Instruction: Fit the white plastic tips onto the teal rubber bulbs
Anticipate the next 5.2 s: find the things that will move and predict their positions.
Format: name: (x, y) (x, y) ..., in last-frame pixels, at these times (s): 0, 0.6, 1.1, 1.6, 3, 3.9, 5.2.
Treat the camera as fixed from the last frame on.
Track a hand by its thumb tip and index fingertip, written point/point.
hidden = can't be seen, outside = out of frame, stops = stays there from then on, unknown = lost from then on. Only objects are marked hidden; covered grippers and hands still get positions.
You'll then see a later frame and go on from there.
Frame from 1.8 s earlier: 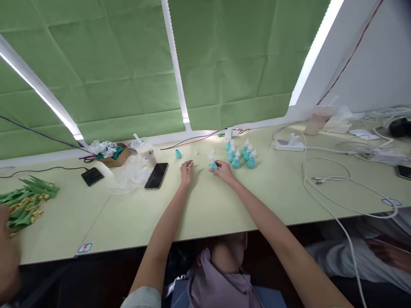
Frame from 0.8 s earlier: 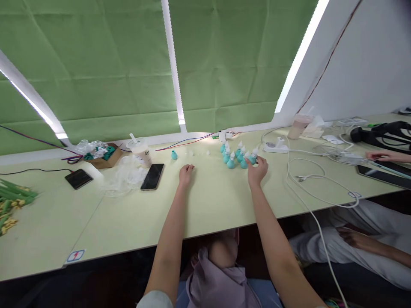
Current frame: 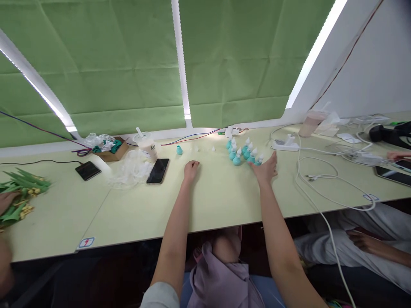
white plastic tip: (213, 149) (209, 150) (206, 151) (204, 152) (204, 165) (207, 167) (210, 162)
left hand: (197, 162)/(200, 164) (191, 162)/(194, 163) (195, 163)/(195, 160) (193, 160)/(192, 157) (203, 167)/(207, 165) (206, 167)/(209, 166) (206, 163)/(210, 156)
right hand: (256, 160)/(273, 153) (208, 155)/(204, 150) (205, 152)/(204, 152) (203, 153)/(202, 152) (206, 164)/(205, 165) (208, 166)/(209, 166) (210, 160)/(207, 163)

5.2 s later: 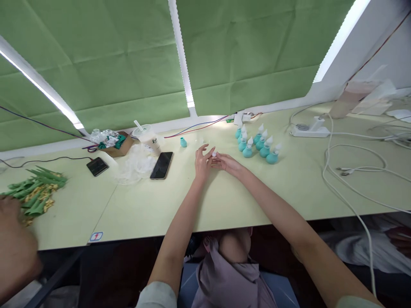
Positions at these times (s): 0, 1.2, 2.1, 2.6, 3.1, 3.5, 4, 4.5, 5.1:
translucent plastic nozzle: (201, 140) (199, 141) (197, 155) (196, 153) (203, 160) (209, 158) (211, 158) (211, 157) (211, 154)
left hand: (210, 156)/(215, 148) (201, 141)/(196, 138) (198, 151)/(199, 158) (199, 153)/(200, 151) (207, 159)/(204, 156) (211, 157)/(211, 156) (211, 157)/(213, 156) (212, 156)/(214, 155) (211, 155)/(212, 152)
right hand: (215, 153)/(211, 156) (221, 153)/(216, 152) (212, 147)/(209, 142) (207, 140)/(207, 141) (209, 157)/(209, 159) (213, 156)/(211, 156) (214, 156)/(210, 155) (214, 155)/(212, 155) (213, 154)/(212, 149)

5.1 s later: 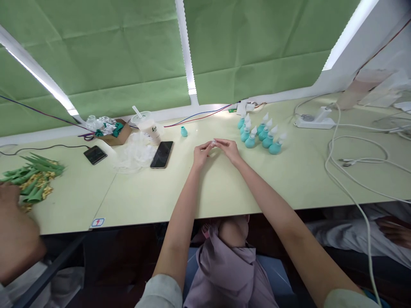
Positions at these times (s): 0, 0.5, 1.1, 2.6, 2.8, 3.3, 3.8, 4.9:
right hand: (215, 143)/(214, 139) (216, 143)/(215, 138) (218, 142)/(216, 137) (218, 140)/(216, 138) (218, 140)/(216, 138) (219, 140)/(217, 137) (219, 141)/(218, 138) (222, 150)/(223, 146)

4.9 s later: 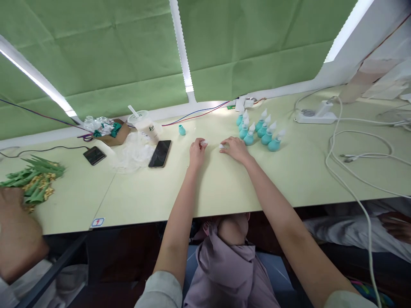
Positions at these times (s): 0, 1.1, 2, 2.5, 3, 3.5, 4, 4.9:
teal rubber bulb: (182, 130) (182, 130) (182, 130) (180, 130) (193, 132) (208, 149) (206, 150) (208, 152)
white plastic tip: (222, 147) (217, 147) (215, 144) (215, 141) (215, 142) (218, 143) (216, 147) (216, 149)
translucent plastic nozzle: (203, 144) (211, 147) (211, 146) hidden hidden hidden hidden hidden
left hand: (205, 144)/(206, 141) (211, 149)/(212, 148) (214, 148)/(212, 144) (183, 132)/(173, 126) (196, 132)/(196, 129) (212, 152)/(210, 147) (211, 151)/(210, 148) (214, 153)/(212, 150)
right hand: (220, 148)/(221, 144) (218, 147)/(216, 146) (215, 145)/(214, 142) (217, 140)/(214, 138) (213, 144)/(212, 139) (217, 144)/(215, 142) (216, 148)/(215, 146) (216, 151)/(212, 150)

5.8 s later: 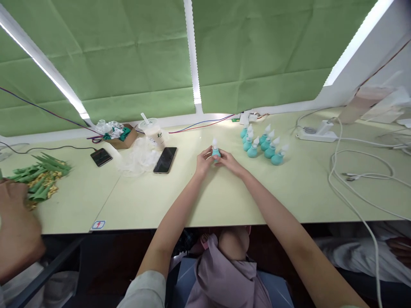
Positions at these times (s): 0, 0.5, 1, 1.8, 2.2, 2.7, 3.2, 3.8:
teal rubber bulb: (216, 154) (224, 154) (222, 153) (245, 156) (259, 157) (263, 150) (266, 145) (266, 145)
white plastic tip: (215, 146) (225, 147) (222, 144) (242, 150) (260, 150) (262, 145) (270, 136) (270, 136)
left hand: (217, 154)/(213, 145) (193, 145)/(198, 146) (195, 147)/(200, 150) (202, 150)/(205, 154) (203, 152)/(207, 155) (204, 153)/(207, 156) (193, 152)/(197, 155) (199, 155)/(201, 158)
right hand: (216, 156)/(212, 147) (220, 154)/(219, 152) (220, 156)/(218, 150) (240, 160)/(243, 154) (256, 159)/(259, 153) (261, 157)/(271, 148) (216, 151)/(213, 151) (228, 146)/(223, 143)

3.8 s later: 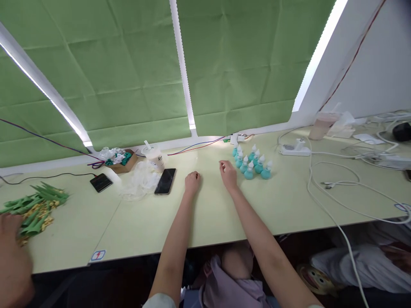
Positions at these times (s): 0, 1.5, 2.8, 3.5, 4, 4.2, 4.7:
teal rubber bulb: (255, 163) (204, 176) (182, 175) (178, 176) stops
white plastic tip: (258, 155) (209, 170) (211, 168) (208, 171) stops
left hand: (198, 175)/(199, 178) (208, 174)/(207, 172) (183, 171)/(179, 169) (207, 174)/(207, 170) (204, 173)/(207, 171) stops
right hand: (223, 165)/(219, 163) (211, 168)/(211, 164) (213, 168)/(213, 166) (208, 171)/(209, 170) stops

